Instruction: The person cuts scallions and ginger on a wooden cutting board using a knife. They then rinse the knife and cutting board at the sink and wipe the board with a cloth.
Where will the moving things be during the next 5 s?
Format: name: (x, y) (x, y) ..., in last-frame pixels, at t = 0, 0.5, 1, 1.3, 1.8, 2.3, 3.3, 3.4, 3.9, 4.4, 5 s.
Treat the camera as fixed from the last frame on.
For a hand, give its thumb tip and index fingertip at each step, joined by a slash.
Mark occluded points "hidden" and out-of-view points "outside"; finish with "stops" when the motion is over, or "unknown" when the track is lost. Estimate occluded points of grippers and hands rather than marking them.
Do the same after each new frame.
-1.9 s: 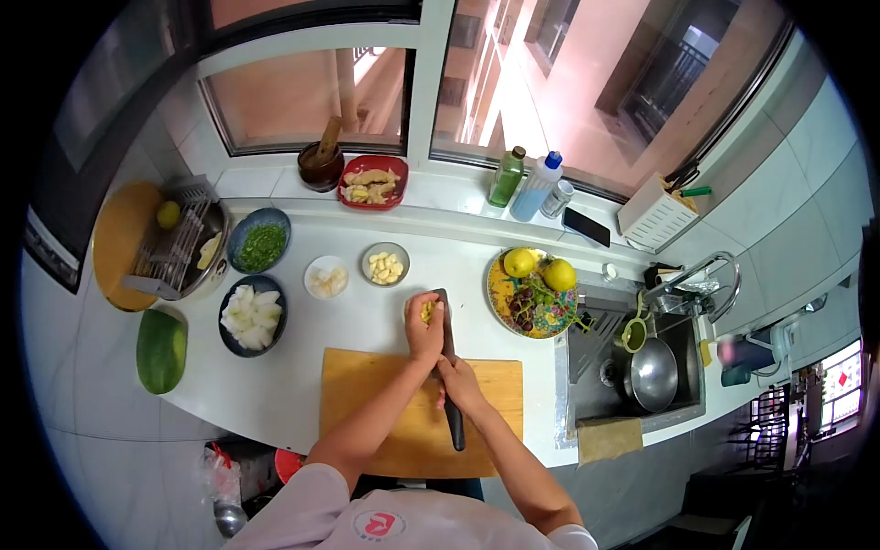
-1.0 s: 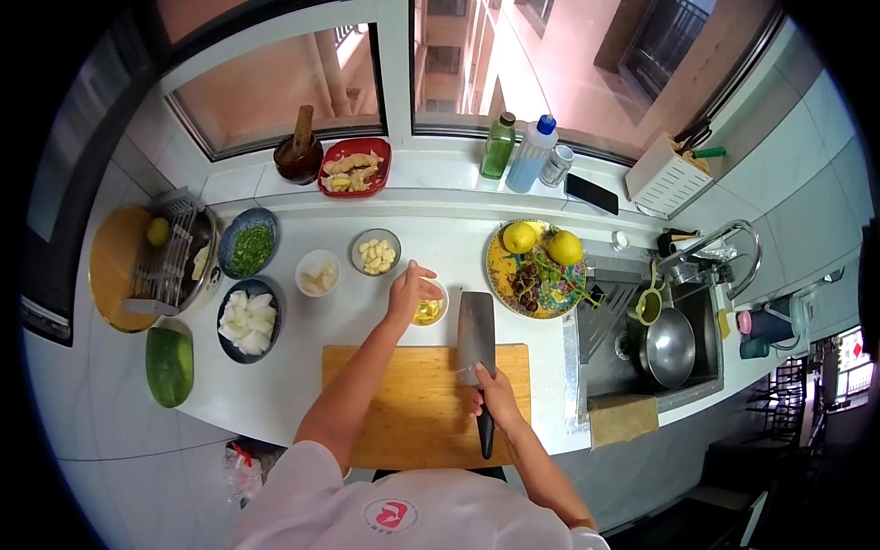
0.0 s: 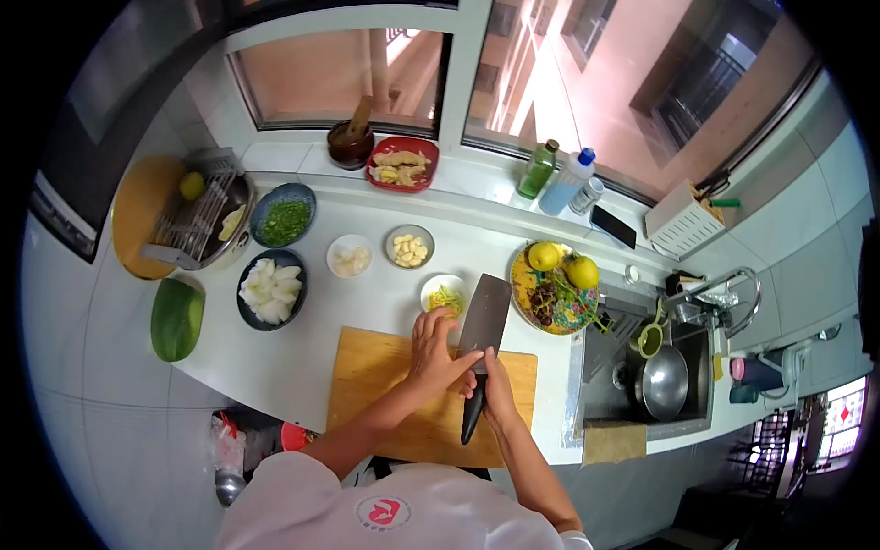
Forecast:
cleaver with black handle: (480, 344) (488, 361) (477, 374) (486, 358) (504, 403) stops
left hand: (475, 350)/(456, 325) (444, 302)/(441, 289) (483, 364)/(477, 324) (469, 313)/(453, 274) (416, 361)/(412, 331) (396, 418)/(379, 381) (350, 419)/(336, 391) (343, 423)/(327, 399) (336, 408)/(328, 403) (332, 404)/(328, 405) (338, 399)/(335, 398)
right hand: (491, 346)/(471, 359) (478, 376)/(481, 384) (475, 393)/(487, 376) (478, 382)/(491, 365) (501, 428)/(520, 415) (500, 435)/(510, 422) unknown

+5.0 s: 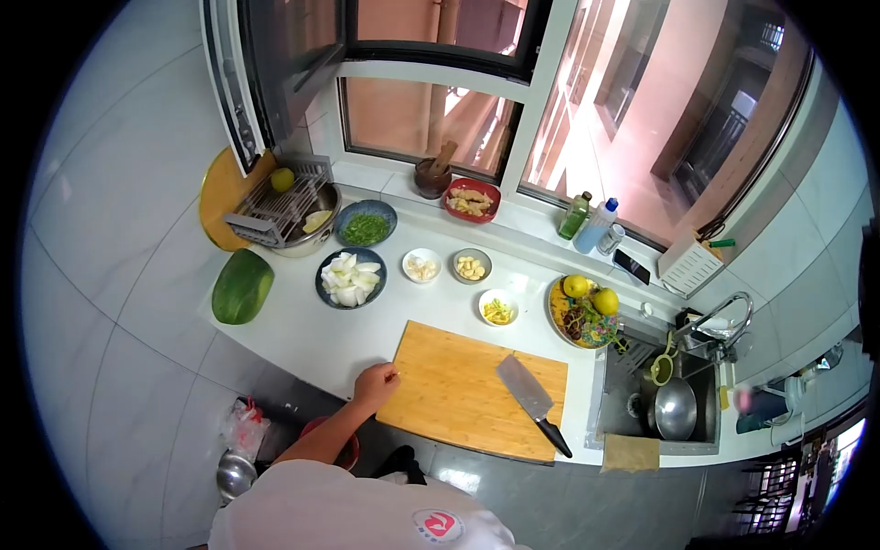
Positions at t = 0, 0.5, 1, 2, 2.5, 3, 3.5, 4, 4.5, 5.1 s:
cleaver with black handle: (533, 403) (533, 403) (533, 403) (533, 403) (533, 403) (533, 403) (534, 403) (530, 405) (539, 407) (562, 404)
left hand: (397, 376)/(394, 376) (391, 370)/(391, 372) (364, 376)/(363, 380) (299, 435)/(292, 437) (352, 398)/(348, 395) (428, 420)/(436, 383) (430, 421)/(437, 382) (422, 412)/(435, 384) (543, 422)/(537, 419) (602, 416)/(599, 420)
right hand: (515, 507)/(516, 507) (515, 509)/(516, 509) (518, 514)/(519, 514) (517, 536)/(519, 536) (503, 543)/(505, 542) (515, 527)/(515, 527) (547, 454)/(560, 441) (548, 441)/(559, 427) (567, 449)/(578, 441) (628, 453)/(630, 447)

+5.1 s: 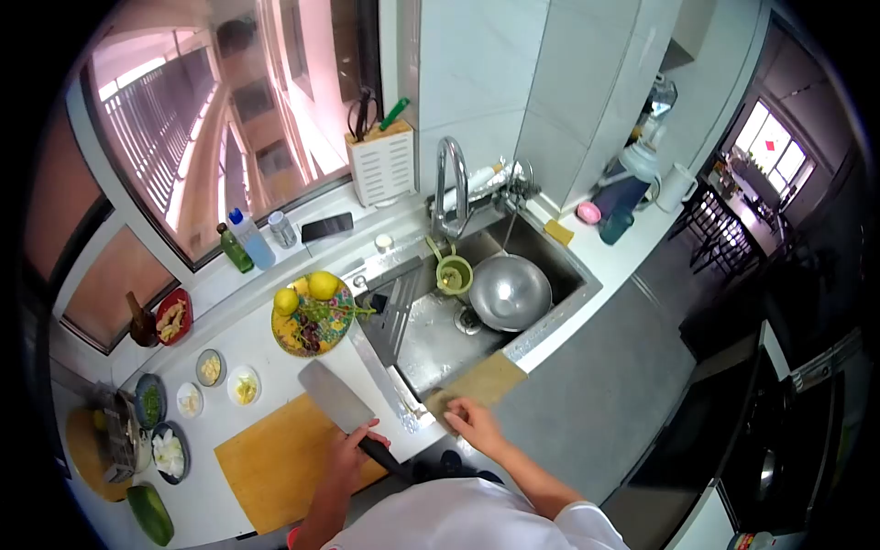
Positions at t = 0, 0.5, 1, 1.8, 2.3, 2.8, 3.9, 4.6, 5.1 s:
cleaver with black handle: (352, 418) (410, 379) (442, 331) (442, 300) (442, 306) (445, 309) (453, 302) (461, 299) (479, 313)
left hand: (362, 424)/(372, 422) (419, 381)/(418, 387) (459, 315)/(455, 318) (460, 284)/(456, 286) (467, 289)/(463, 291) (458, 316)/(448, 285) (456, 295)/(448, 283) (474, 297)/(466, 292) (503, 325)/(482, 308)
right hand: (446, 418)/(448, 406) (483, 325)/(486, 314) (465, 223)/(469, 208) (473, 221)/(473, 218) (446, 284)/(433, 260) (470, 267)/(468, 270) (475, 241)/(471, 244) (483, 274)/(482, 282) (486, 315)/(479, 325)

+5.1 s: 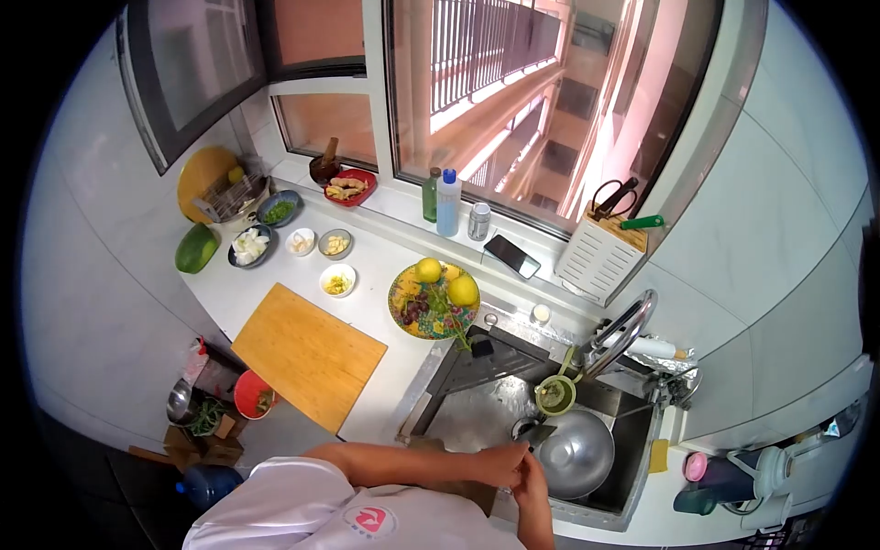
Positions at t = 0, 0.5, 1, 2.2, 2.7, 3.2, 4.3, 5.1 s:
cleaver with black handle: (531, 441) (534, 450) (515, 448) (646, 267) (658, 246) (656, 219) (634, 224) (634, 224)
rectangular wooden cutting board: (308, 356) (308, 356) (308, 356) (308, 356) (308, 356) (308, 356) (308, 356) (312, 376)
left hand: (519, 474)/(528, 444) (415, 420)/(416, 402) (357, 390)/(350, 372) (353, 388)/(343, 368) (352, 389)/(344, 369) (351, 389)/(344, 371) (307, 360)/(300, 343) (241, 351)/(248, 361)
right hand: (526, 450)/(515, 449) (540, 472)/(532, 473) (518, 471)/(522, 465) (672, 303)/(674, 279) (691, 269)/(686, 252) (682, 222)/(675, 208) (380, 413)/(385, 400) (368, 392)/(383, 401)

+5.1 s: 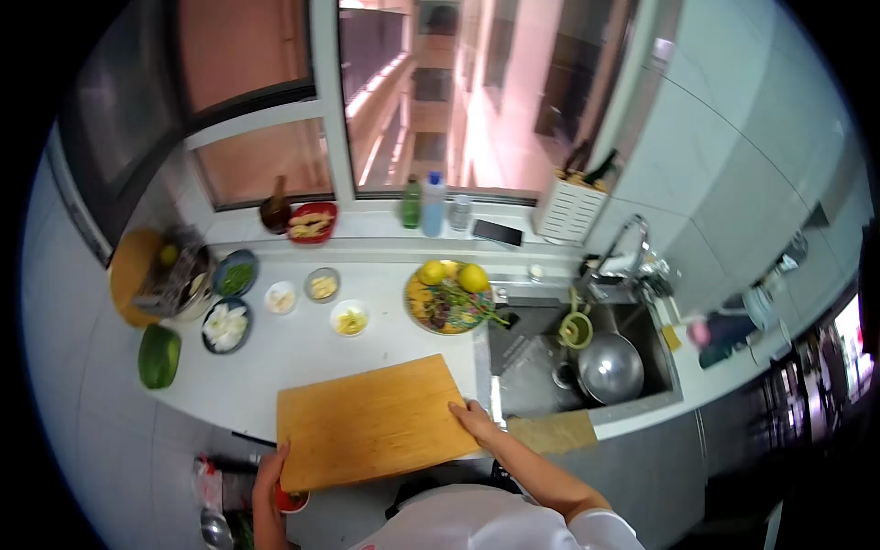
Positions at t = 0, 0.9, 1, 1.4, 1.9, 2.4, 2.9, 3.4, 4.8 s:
rectangular wooden cutting board: (375, 423) (536, 377) (588, 357) (625, 330) (631, 320) (624, 319) (622, 326) (627, 326) (626, 336)
left hand: (286, 442)/(291, 450) (542, 390)/(527, 362) (575, 377)/(561, 351) (632, 335)/(607, 316) (636, 320)/(615, 303) (633, 327)/(613, 303) (633, 339)/(610, 312) (638, 338)/(613, 312) (634, 353)/(604, 329)
right hand: (447, 404)/(455, 407) (588, 375)/(586, 383) (601, 352)/(603, 349) (609, 285)/(610, 280) (613, 298)/(618, 292) (629, 321)/(623, 294) (606, 332)/(598, 318) (582, 327)/(575, 324) (603, 305)/(595, 305)

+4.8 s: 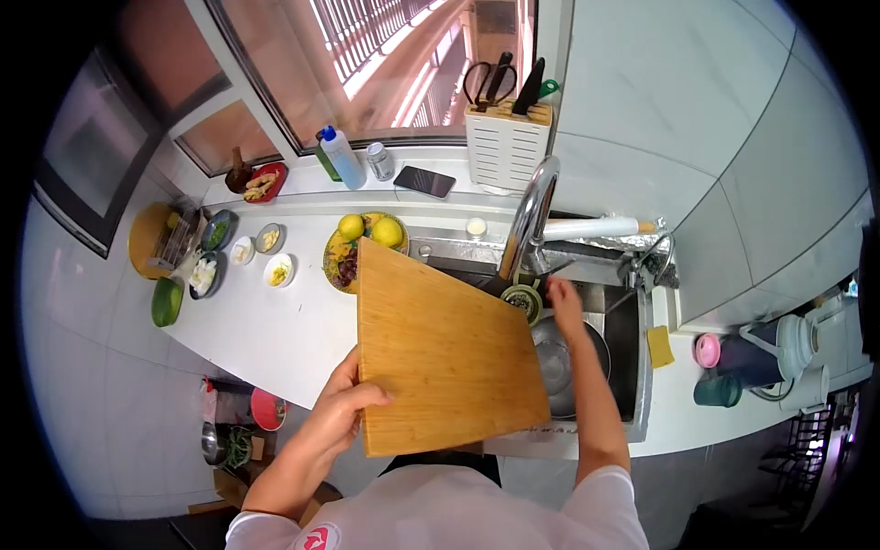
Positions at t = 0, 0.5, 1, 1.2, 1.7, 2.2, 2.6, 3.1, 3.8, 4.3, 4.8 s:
rectangular wooden cutting board: (443, 360) (439, 365) (434, 375) (457, 375) (515, 396) (484, 395) (441, 368) (417, 340) (437, 361) (427, 364) (417, 357)
left hand: (385, 399)/(392, 343) (385, 410)/(392, 352) (336, 392)/(355, 351) (344, 348)/(365, 340) (475, 402)/(480, 381) (404, 346)/(437, 352) (393, 398)/(403, 370) (350, 371)/(367, 338) (378, 380)/(396, 346) (369, 384)/(386, 348) (352, 386)/(368, 349)
right hand: (552, 284)/(547, 280) (417, 391)/(419, 342) (541, 352)/(525, 358) (572, 382)/(555, 382) (629, 446)/(602, 433) (561, 398)/(536, 396) (521, 395)/(513, 384) (575, 262)/(583, 256) (448, 317)/(456, 290) (470, 352)/(477, 330) (542, 334)/(545, 335)

